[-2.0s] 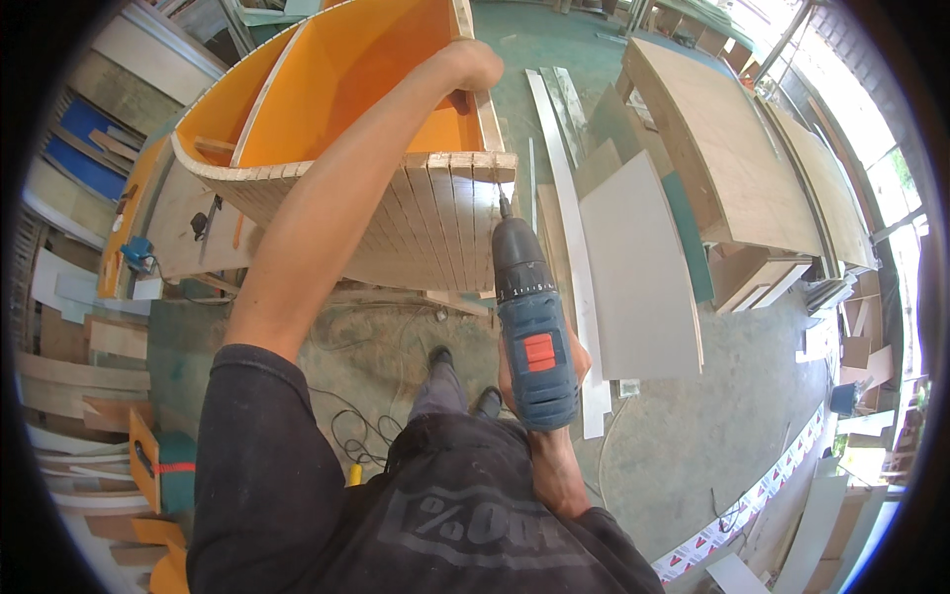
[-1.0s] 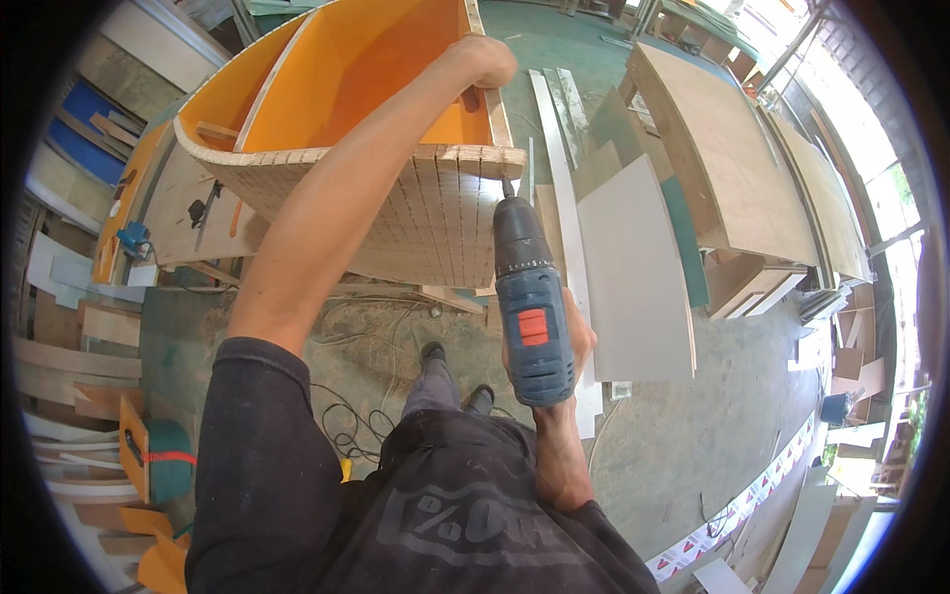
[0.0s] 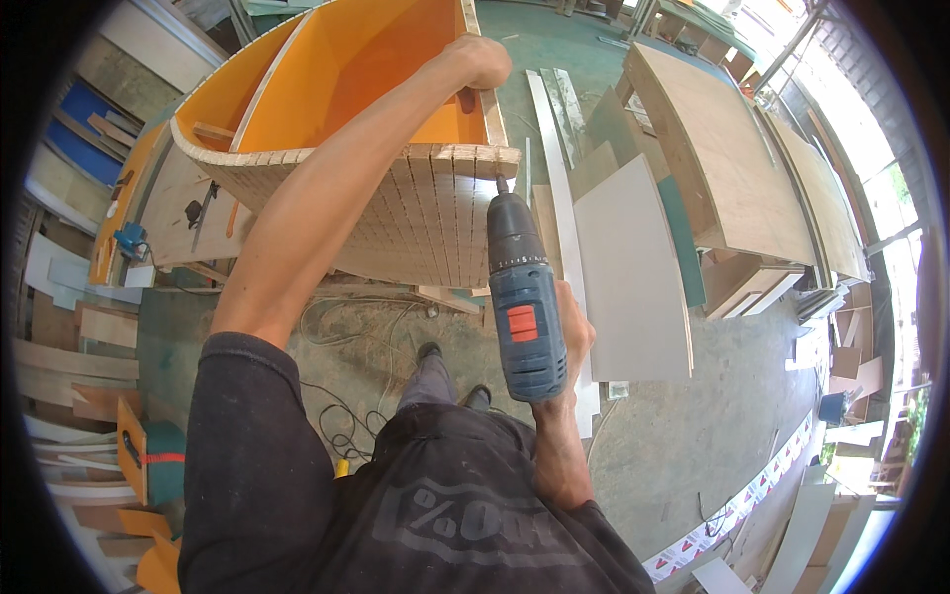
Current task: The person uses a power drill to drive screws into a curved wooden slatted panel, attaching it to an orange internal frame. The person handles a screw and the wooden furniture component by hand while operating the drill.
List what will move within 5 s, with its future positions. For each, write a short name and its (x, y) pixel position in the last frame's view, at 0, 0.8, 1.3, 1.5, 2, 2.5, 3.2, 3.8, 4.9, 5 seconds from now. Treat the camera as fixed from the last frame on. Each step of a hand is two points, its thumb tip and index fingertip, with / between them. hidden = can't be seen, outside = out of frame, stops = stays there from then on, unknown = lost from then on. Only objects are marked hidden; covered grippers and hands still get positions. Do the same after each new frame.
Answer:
blue cordless drill: (522, 301) (531, 357) (513, 361) (503, 353) (507, 333) (495, 335) (492, 326) (504, 341) stops
short dark countersink bit: (502, 184) (508, 251) (494, 292) (483, 291) (491, 264) stops
left hand: (474, 75)/(477, 84) (481, 66)/(470, 78) (506, 115)/(487, 107) (486, 119)/(483, 107) (482, 105)/(480, 93) (461, 87)/(458, 81) (479, 96)/(484, 87) (509, 102)/(483, 96) (478, 89)/(468, 78) (477, 87)/(466, 77)
right hand: (523, 308)/(533, 298) (521, 363)/(533, 352) (504, 371)/(512, 365) (492, 363)/(501, 355) (493, 341)/(500, 335) (483, 342)/(492, 335) (485, 338)/(494, 329) (492, 346)/(501, 341) (496, 345)/(501, 332) (495, 345)/(501, 331)

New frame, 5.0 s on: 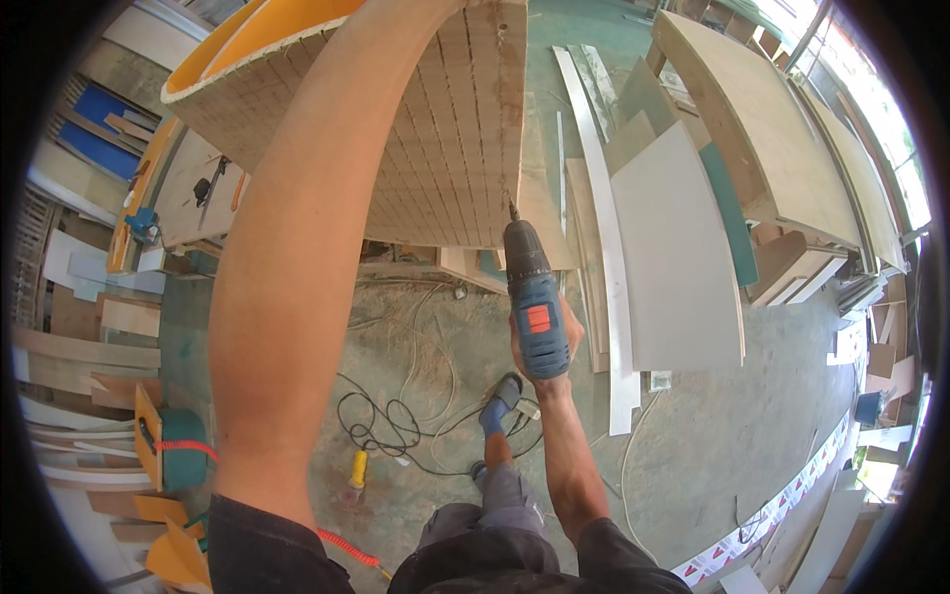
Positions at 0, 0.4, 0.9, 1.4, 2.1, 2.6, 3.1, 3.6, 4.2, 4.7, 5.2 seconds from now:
blue cordless drill: (536, 301) (534, 303) (535, 300) (538, 295) (529, 286) (527, 284) (529, 282) (530, 276) (538, 326) (529, 317) (529, 318)
short dark countersink bit: (514, 211) (510, 208) (513, 204) (512, 201) (512, 194) (510, 194) (511, 192) (511, 188) (517, 261) (512, 252) (514, 249)
left hand: outside outside outside (482, 1)/outside (485, 3)/outside (489, 8)/outside (486, 6)/(482, 1) (490, 2)/outside (503, 23)/(489, 16) unknown
right hand: (524, 315)/(532, 296) (520, 315)/(529, 296) (524, 312)/(531, 292) (524, 304)/(535, 299) (526, 295)/(533, 286) (526, 294)/(536, 281) (531, 293)/(541, 276) (531, 295)/(542, 278) (523, 343)/(531, 332) (517, 331)/(523, 315) (519, 327)/(525, 312)

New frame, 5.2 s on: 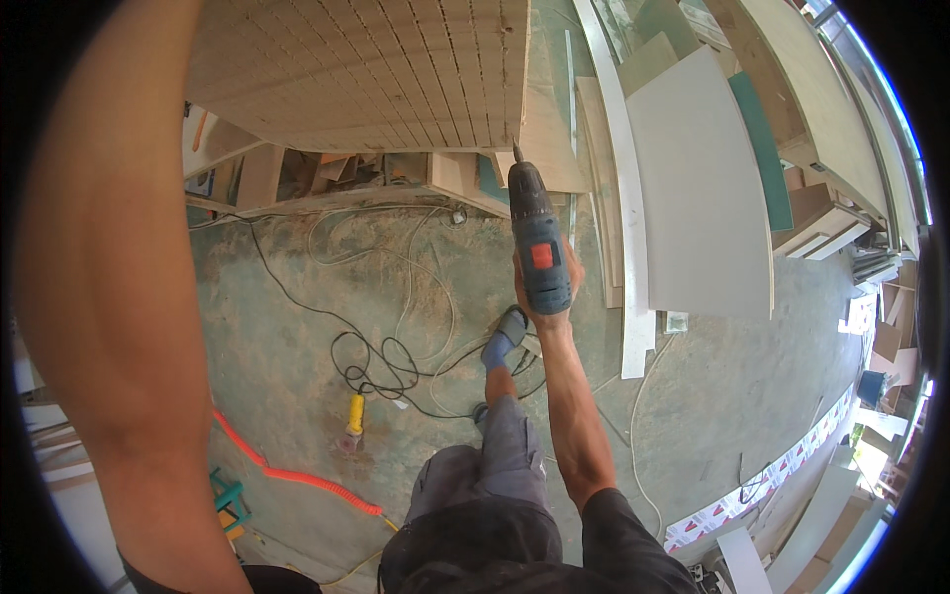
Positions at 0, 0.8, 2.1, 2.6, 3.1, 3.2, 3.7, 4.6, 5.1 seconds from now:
right hand: (526, 253)/(534, 234) (525, 253)/(532, 233) (523, 246)/(536, 240) (530, 241)/(539, 234) (529, 240)/(537, 226) (530, 241)/(536, 227) (535, 245)/(544, 222) (532, 275)/(542, 239) (536, 271)/(540, 247)

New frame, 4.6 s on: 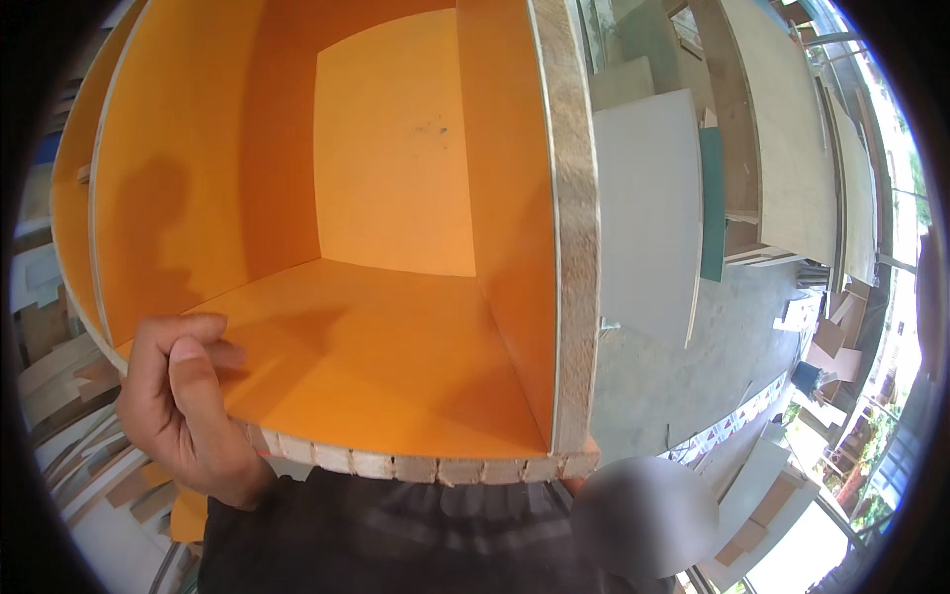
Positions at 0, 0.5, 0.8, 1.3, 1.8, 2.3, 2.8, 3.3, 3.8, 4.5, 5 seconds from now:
blue cordless drill: hidden hidden (495, 368) (500, 323) (455, 400) (221, 410) (141, 338) (120, 253) (120, 235) (132, 264) (135, 276)
short dark countersink bit: hidden hidden hidden (491, 283) (412, 383) hidden hidden hidden hidden (104, 217) (103, 215)
left hand: (170, 345)/(206, 332) (165, 342)/(200, 336) (177, 331)/(209, 331) (196, 440)/(166, 415) (343, 379)/(352, 381) (180, 374)/(190, 374) (110, 315)/(117, 314) (106, 223)/(109, 229) (125, 197)/(122, 204) (120, 209)/(116, 205) (135, 209)/(135, 205)
right hand: (491, 352)/(499, 327) (494, 346)/(497, 329) (499, 342)/(501, 326) (504, 335)/(511, 318) (456, 414)/(459, 397) (227, 428)/(221, 406) (142, 355)/(139, 342) (116, 273)/(118, 274) (108, 254)/(111, 244) (130, 276)/(134, 270) (132, 285)/(135, 280)

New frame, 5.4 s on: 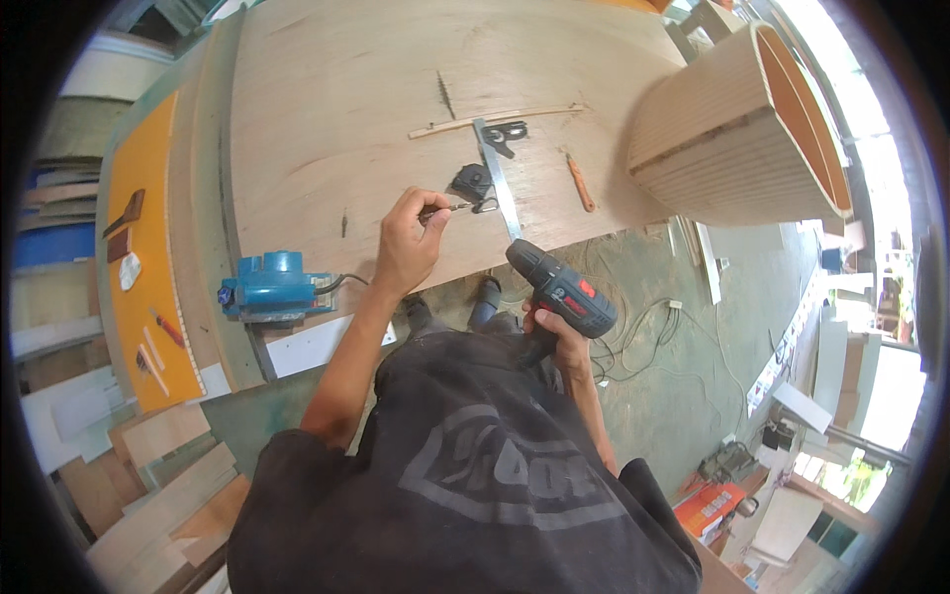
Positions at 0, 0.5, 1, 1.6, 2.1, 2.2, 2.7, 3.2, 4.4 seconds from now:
blue cordless drill: (566, 291) (603, 298) (612, 315) (609, 316) (603, 311) (602, 309) (596, 305) (580, 292) (529, 300)
brass-colored screwdriver bit: (450, 209) (506, 233) (515, 260) (483, 278) (501, 278) (500, 281) (506, 270) (492, 208) (474, 242)
left hand: (444, 213)/(440, 206) (482, 238)/(476, 219) (488, 263)/(476, 229) (498, 271)/(503, 257) (507, 276)/(508, 269) (508, 277)/(507, 271) (505, 256)/(511, 244) (470, 197)/(496, 187) (458, 209)/(487, 239)
right hand: (539, 314)/(535, 294) (572, 335)/(549, 287) (581, 359)/(557, 307) (586, 356)/(558, 302) (583, 353)/(555, 301) (582, 351)/(553, 300) (576, 347)/(547, 294) (550, 332)/(530, 284) (524, 327)/(513, 291)

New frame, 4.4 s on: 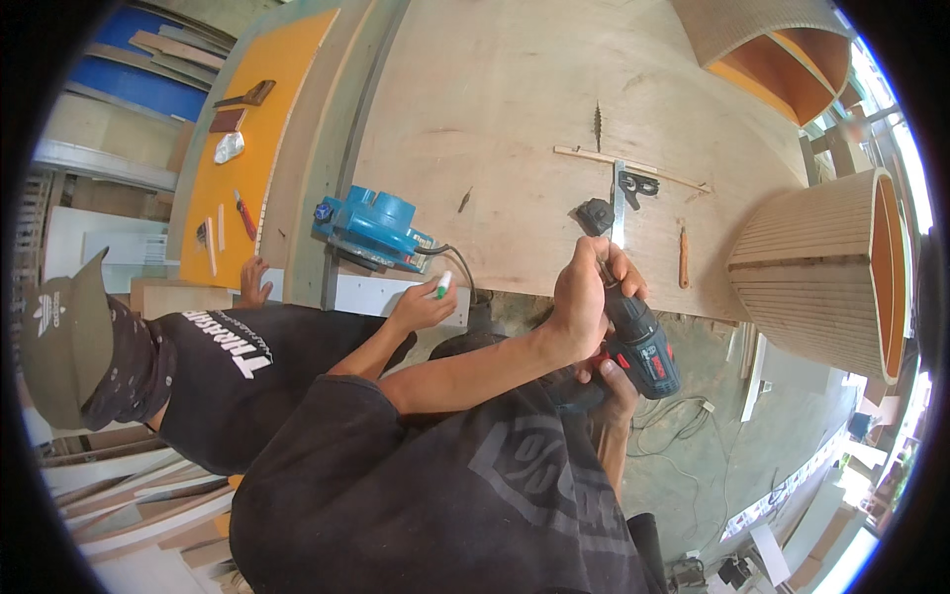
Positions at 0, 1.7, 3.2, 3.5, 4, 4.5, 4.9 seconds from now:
blue cordless drill: (638, 342) (596, 355) (544, 230) (551, 240) (551, 240) (551, 240) hidden
brass-colored screwdriver bit: (606, 272) hidden (554, 186) hidden hidden hidden hidden
left hand: (602, 237)/(614, 274) (537, 380)/(544, 360) (471, 329)/(467, 321) (523, 356)/(517, 348) (657, 414)/(652, 400) (776, 421)/(774, 410) (827, 392)/(824, 383)
right hand: (604, 365)/(605, 330) (580, 385)/(582, 362) (565, 250)/(567, 222) (568, 258)/(569, 230) (681, 425)/(689, 410) (732, 484)/(728, 482) (749, 448)/(745, 448)

